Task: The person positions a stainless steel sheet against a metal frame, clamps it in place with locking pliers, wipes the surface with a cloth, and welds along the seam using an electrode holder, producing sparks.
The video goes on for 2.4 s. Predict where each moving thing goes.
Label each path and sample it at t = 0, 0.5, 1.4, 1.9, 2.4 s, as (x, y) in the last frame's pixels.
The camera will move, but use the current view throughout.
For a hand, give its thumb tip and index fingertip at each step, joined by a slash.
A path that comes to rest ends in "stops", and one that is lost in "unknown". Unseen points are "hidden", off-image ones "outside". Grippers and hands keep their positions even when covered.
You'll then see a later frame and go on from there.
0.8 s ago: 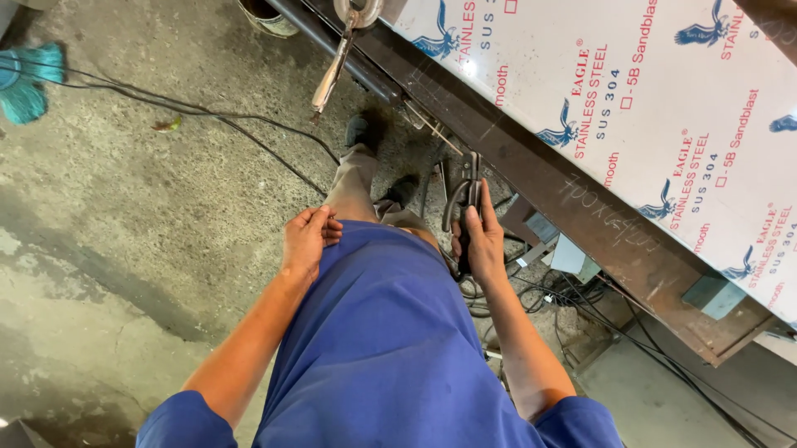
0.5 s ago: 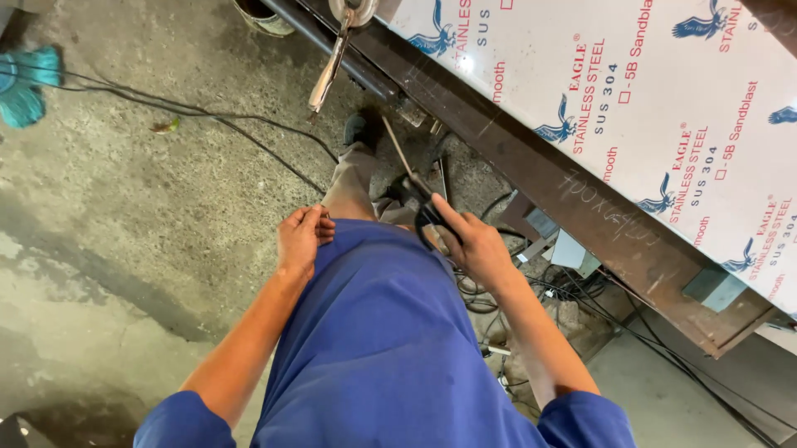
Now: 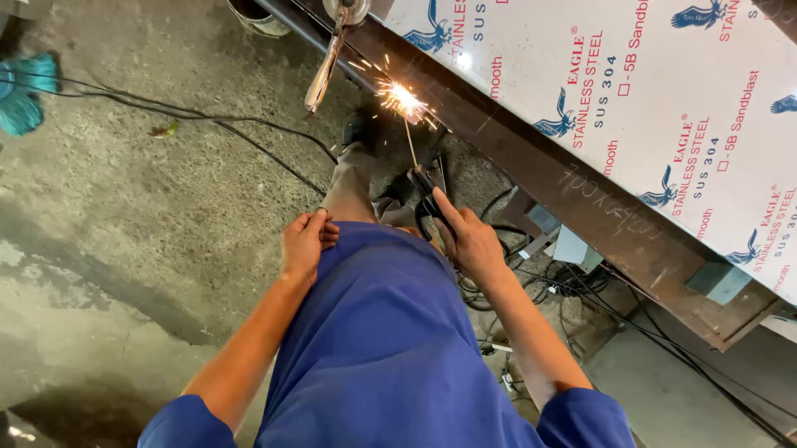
black electrode holder with welding rod: (433, 207) (434, 204) (439, 196) (480, 122) (451, 5)
left hand: (322, 211)/(330, 218) (321, 212)/(331, 219) (325, 202)/(335, 209) (370, 119)/(373, 128) outside/(425, 12)
right hand: (437, 224)/(437, 189) (439, 225)/(440, 189) (444, 219)/(445, 182) (477, 152)/(497, 102) (453, 37)/outside

